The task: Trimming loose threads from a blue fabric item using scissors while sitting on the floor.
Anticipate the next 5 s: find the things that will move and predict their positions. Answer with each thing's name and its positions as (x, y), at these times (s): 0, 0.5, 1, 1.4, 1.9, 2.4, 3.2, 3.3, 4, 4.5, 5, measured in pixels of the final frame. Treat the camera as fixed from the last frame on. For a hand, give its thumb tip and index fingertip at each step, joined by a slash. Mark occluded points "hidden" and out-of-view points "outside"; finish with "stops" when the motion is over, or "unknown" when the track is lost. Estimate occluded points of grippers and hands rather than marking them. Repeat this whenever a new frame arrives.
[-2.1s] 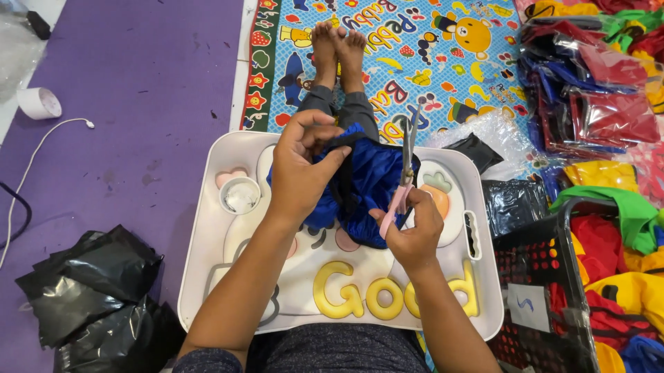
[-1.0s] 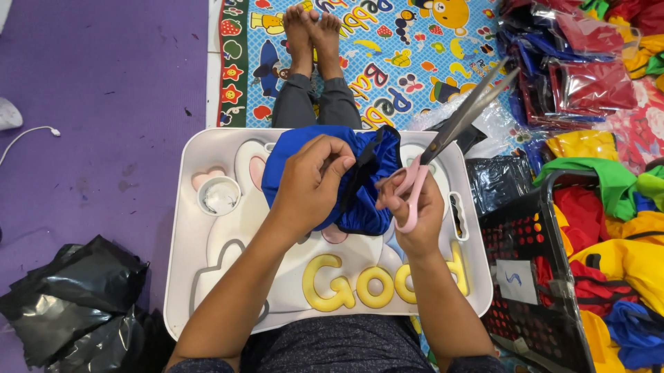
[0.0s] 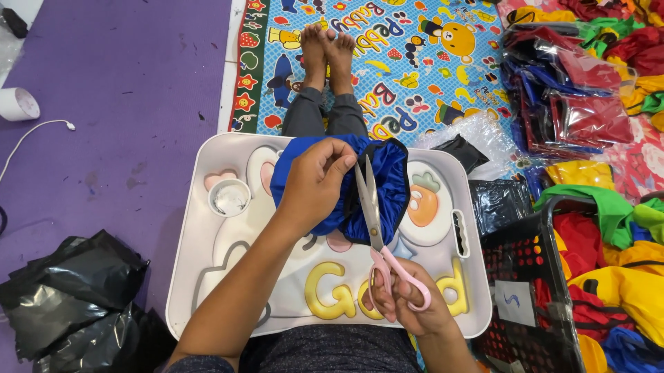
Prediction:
blue fabric cover with black trim: (353, 186) (352, 188) (352, 188) (344, 188) (335, 187) (349, 184) (344, 187) (344, 187) (345, 189) (347, 196) (350, 200)
pink-handled scissors: (375, 232) (376, 233) (371, 231) (432, 197) (391, 102) (443, 113) (458, 128) (458, 126) (462, 136) (455, 110) (443, 116)
left hand: (350, 159)/(352, 163) (350, 160)/(352, 165) (351, 160)/(353, 164) (337, 149)/(339, 152) (299, 123)/(305, 158) (354, 164)/(359, 154) (339, 160)/(359, 151) (340, 160)/(366, 152) (348, 157)/(353, 159) (350, 165)/(353, 161) (360, 175)/(371, 171)
right hand: (401, 283)/(379, 282) (406, 284)/(379, 283) (389, 283)/(377, 280) (401, 249)/(407, 233) (356, 149)/(373, 143) (378, 144)/(399, 141) (376, 157)/(402, 155) (376, 160)/(401, 156) (380, 164)/(404, 162) (391, 154)/(414, 149) (374, 164)/(401, 160)

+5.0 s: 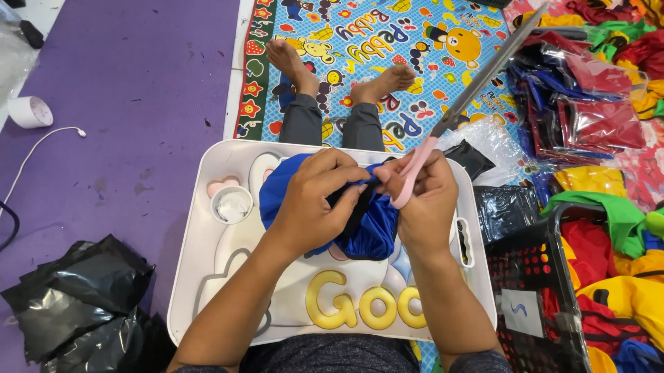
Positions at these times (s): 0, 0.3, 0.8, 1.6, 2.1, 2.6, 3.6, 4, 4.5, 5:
blue fabric cover with black trim: (353, 205) (352, 209) (354, 210) (351, 216) (347, 217) (357, 213) (359, 208) (353, 218) (350, 223) (356, 239)
pink-handled scissors: (446, 121) (465, 117) (451, 118) (435, 140) (428, 138) (453, 122) (484, 119) (448, 132) (435, 127) (439, 129)
left hand: (362, 181)/(374, 177) (358, 179)/(369, 174) (361, 178)/(372, 176) (364, 182)/(369, 185) (359, 172)/(361, 192) (365, 197)/(375, 162) (350, 175)/(364, 162) (353, 171)/(360, 173) (355, 180)/(353, 185) (355, 184)/(361, 195)
right hand: (377, 170)/(404, 166) (398, 161)/(423, 157) (388, 171)/(410, 164) (379, 181)/(400, 170) (375, 184)/(397, 173) (392, 174)/(414, 166) (410, 163)/(435, 158) (368, 186)/(405, 169) (380, 186)/(403, 172) (375, 192)/(400, 171)

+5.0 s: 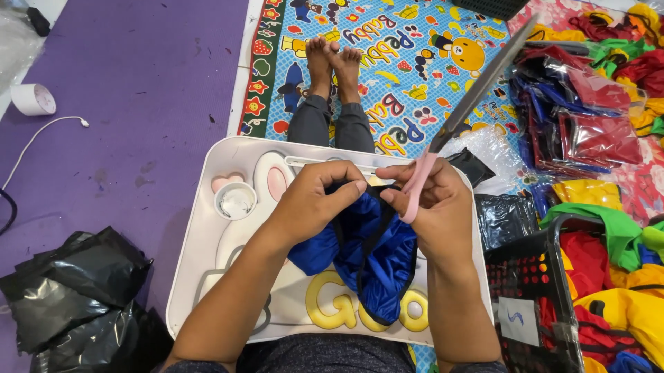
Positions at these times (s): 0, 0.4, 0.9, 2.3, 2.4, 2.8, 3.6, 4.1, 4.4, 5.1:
blue fabric cover with black trim: (358, 240) (358, 244) (359, 241) (327, 209) (325, 209) (322, 208) (322, 209) (321, 206) (324, 210) (341, 225)
pink-handled scissors: (443, 136) (432, 127) (430, 125) (389, 175) (388, 175) (388, 173) (408, 165) (390, 171) (390, 173) (460, 146)
left hand: (360, 186)/(364, 197) (351, 182)/(363, 195) (371, 195)/(370, 186) (326, 137)/(318, 133) (326, 136)/(319, 134) (325, 137)/(318, 133) (320, 141)/(317, 129) (321, 143)/(317, 133) (321, 144)/(319, 132) (367, 172)/(366, 165)
right hand: (378, 195)/(403, 175) (387, 189)/(405, 178) (386, 182)/(402, 174) (407, 233)/(412, 207) (406, 231)/(411, 206) (409, 228)/(414, 205) (415, 231)/(423, 206) (410, 233)/(417, 204) (415, 232)/(418, 202) (391, 199)/(423, 179)

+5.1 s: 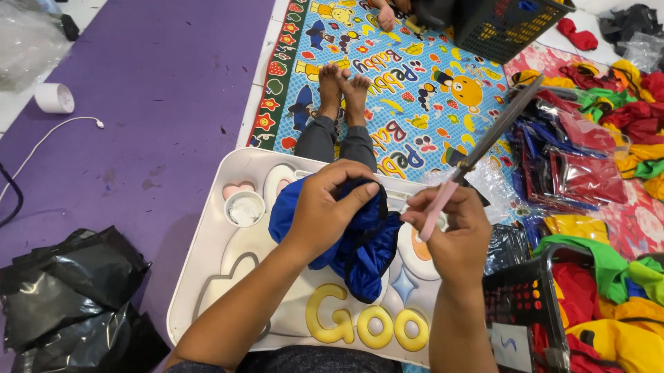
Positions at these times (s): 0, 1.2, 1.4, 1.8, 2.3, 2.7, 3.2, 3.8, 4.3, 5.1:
blue fabric cover with black trim: (351, 236) (398, 221) (391, 230) (384, 240) (380, 197) (392, 192) (392, 217) (365, 217) (354, 211) (362, 214)
pink-handled scissors: (462, 169) (555, 154) (507, 147) (495, 144) (554, 152) (544, 168) (494, 163) (471, 149) (430, 228) (435, 243)
left hand: (377, 188)/(377, 182) (345, 180)/(356, 180) (328, 171)/(342, 178) (323, 190)/(326, 178) (266, 148)/(267, 139) (296, 139)/(333, 151) (360, 172)/(339, 157) (336, 165)/(312, 165) (321, 155)/(304, 165) (343, 159)/(334, 153)
right hand: (397, 215)/(427, 198) (450, 189)/(475, 189) (433, 199)/(452, 191) (438, 199)/(451, 191) (464, 180)/(487, 178) (446, 180)/(469, 184) (412, 188)/(435, 187) (421, 204)/(435, 190) (439, 265)/(442, 258) (422, 237)/(435, 227)

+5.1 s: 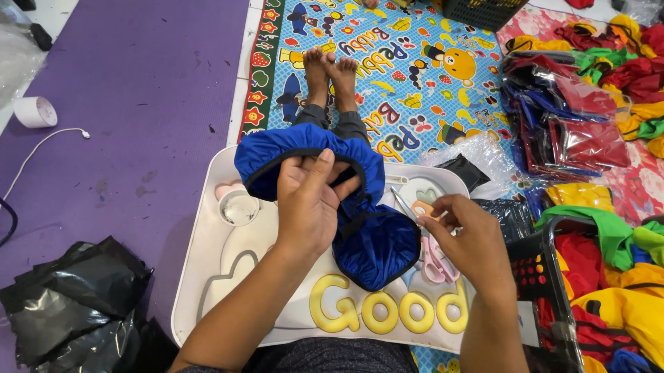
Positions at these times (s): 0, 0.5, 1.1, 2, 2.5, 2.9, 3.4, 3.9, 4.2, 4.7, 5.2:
blue fabric cover with black trim: (355, 202) (349, 199) (365, 193) (380, 219) (384, 207) (403, 212) (404, 221) (392, 220) (395, 230) (395, 216) (386, 223)
left hand: (331, 146)/(322, 141) (313, 146)/(310, 144) (311, 142)/(318, 137) (402, 355)/(403, 367) (424, 256)/(418, 228) (365, 177)/(370, 155) (359, 164)/(364, 165) (332, 156)/(338, 168) (371, 181)/(379, 182) (335, 156)/(338, 153) (335, 149)/(339, 166)
right hand: (420, 220)/(434, 209) (391, 155)/(391, 157) (405, 162)/(405, 155) (417, 175)/(417, 169) (419, 175)/(420, 170) (463, 163)/(457, 167) (433, 172)/(432, 179) (441, 167)/(441, 173) (387, 187)/(391, 164) (434, 168)/(443, 168) (431, 168)/(428, 171)

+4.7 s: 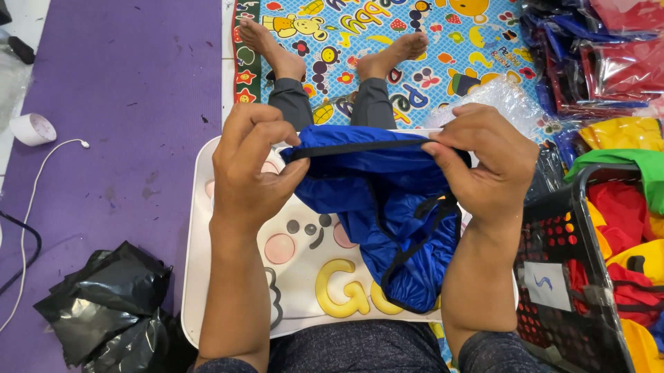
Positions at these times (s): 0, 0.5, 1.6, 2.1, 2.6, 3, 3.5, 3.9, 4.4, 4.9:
blue fabric cover with black trim: (379, 202) (374, 207) (373, 216) (360, 198) (351, 223) (366, 184) (348, 175) (344, 188) (337, 200) (335, 206)
left hand: (304, 140)/(300, 139) (304, 132)/(312, 150) (317, 166)/(322, 150) (229, 124)/(247, 151) (305, 130)/(311, 155) (281, 126)/(282, 155) (291, 146)/(282, 144) (280, 136)/(284, 148) (257, 136)/(263, 140) (301, 156)/(311, 149)
right hand: (422, 138)/(434, 137) (424, 136)/(421, 140) (408, 144)/(415, 139) (462, 130)/(459, 141) (356, 165)/(385, 140) (464, 131)/(468, 142) (470, 130)/(473, 121) (471, 133)/(471, 134) (494, 118)/(494, 121) (420, 137)/(425, 126)

